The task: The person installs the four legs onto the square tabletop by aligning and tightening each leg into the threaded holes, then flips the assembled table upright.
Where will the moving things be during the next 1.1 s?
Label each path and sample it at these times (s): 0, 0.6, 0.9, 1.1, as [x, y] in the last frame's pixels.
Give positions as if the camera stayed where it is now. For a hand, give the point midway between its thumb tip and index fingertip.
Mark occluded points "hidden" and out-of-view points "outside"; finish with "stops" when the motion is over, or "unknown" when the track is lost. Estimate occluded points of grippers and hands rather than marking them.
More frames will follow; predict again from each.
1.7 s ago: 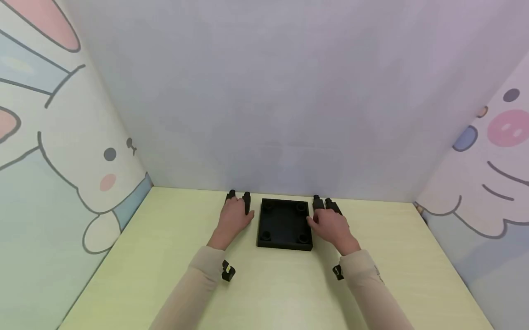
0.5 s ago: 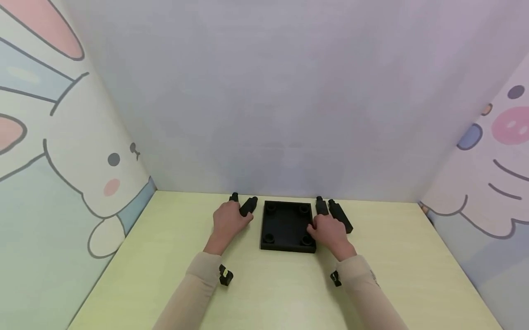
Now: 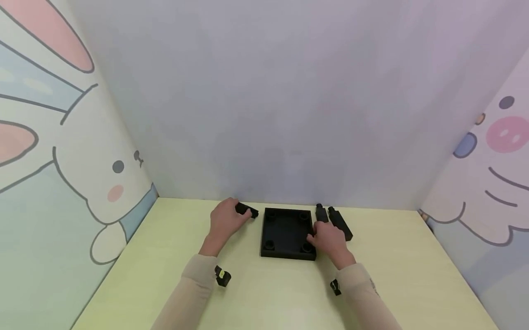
black square table leg: [246, 210] [261, 199] [268, 201] [269, 201]
left hand: [244, 213] [260, 203] [266, 205] [266, 204]
right hand: [314, 240] [312, 230] stops

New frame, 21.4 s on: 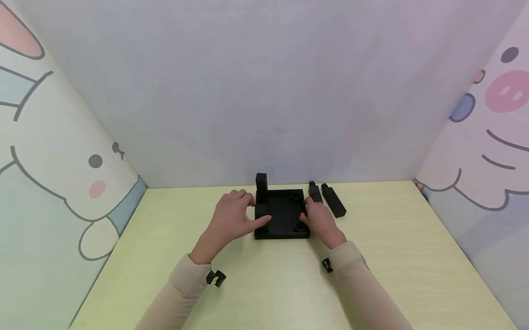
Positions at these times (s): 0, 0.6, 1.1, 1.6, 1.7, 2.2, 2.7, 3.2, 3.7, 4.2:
black square table leg: [315, 193] [315, 193] [315, 193] [315, 193] [315, 193] [315, 193] [315, 193] [315, 196] [315, 192] [310, 173]
left hand: [258, 216] [259, 216] [261, 216] [251, 199] [250, 201] [255, 213] stops
right hand: [306, 210] [306, 210] [306, 211] [306, 210] [306, 210] [306, 211] [305, 209] [322, 205] [326, 200] [315, 166]

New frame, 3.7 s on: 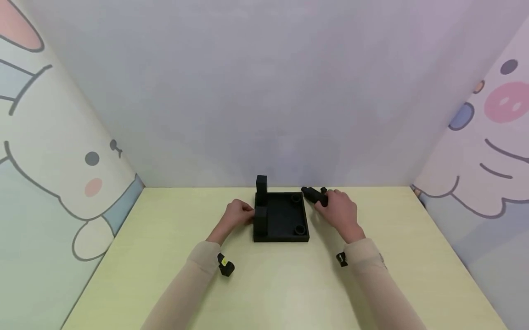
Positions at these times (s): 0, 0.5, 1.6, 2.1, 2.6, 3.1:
black square table leg: [315, 195] [311, 177] [299, 185] stops
right hand: [326, 204] [316, 170] [301, 179] [299, 183] [296, 176] [302, 181]

